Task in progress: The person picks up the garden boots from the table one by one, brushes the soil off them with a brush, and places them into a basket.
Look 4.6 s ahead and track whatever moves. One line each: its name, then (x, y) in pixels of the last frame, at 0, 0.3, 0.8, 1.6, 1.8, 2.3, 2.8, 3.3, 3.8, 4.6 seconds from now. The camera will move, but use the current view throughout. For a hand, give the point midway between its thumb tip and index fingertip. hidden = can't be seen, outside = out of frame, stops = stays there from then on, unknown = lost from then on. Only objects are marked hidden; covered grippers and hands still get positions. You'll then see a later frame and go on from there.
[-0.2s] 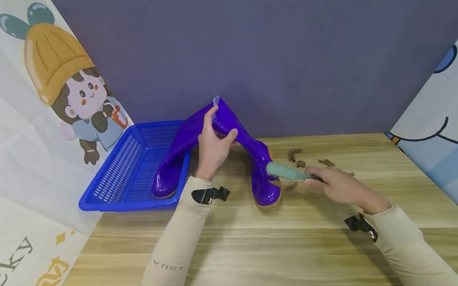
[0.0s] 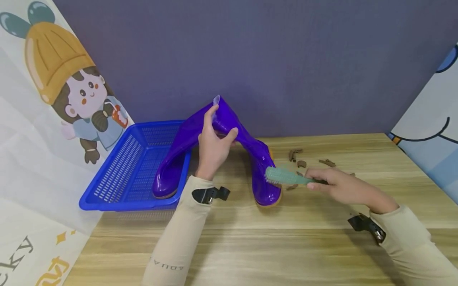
green scrubbing brush: (292, 179) (294, 184) (294, 181) (288, 190) (292, 187) (297, 170) (298, 170) (296, 173) (305, 167) (309, 160)
right hand: (313, 190) (314, 194) (314, 188) (309, 198) (310, 195) (314, 183) (314, 182) (313, 184) (319, 176) (324, 171)

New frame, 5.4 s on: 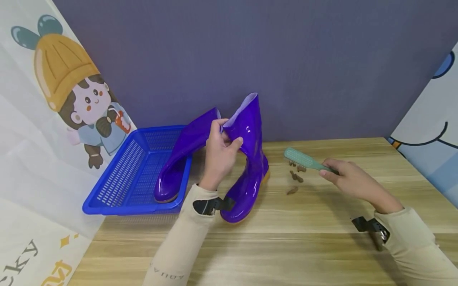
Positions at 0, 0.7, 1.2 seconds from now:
purple rubber boot: (254, 157) (239, 155) (169, 114)
green scrubbing brush: (309, 161) (322, 153) (324, 152)
left hand: (238, 130) (200, 110) (105, 55)
right hand: (324, 172) (333, 165) (335, 164)

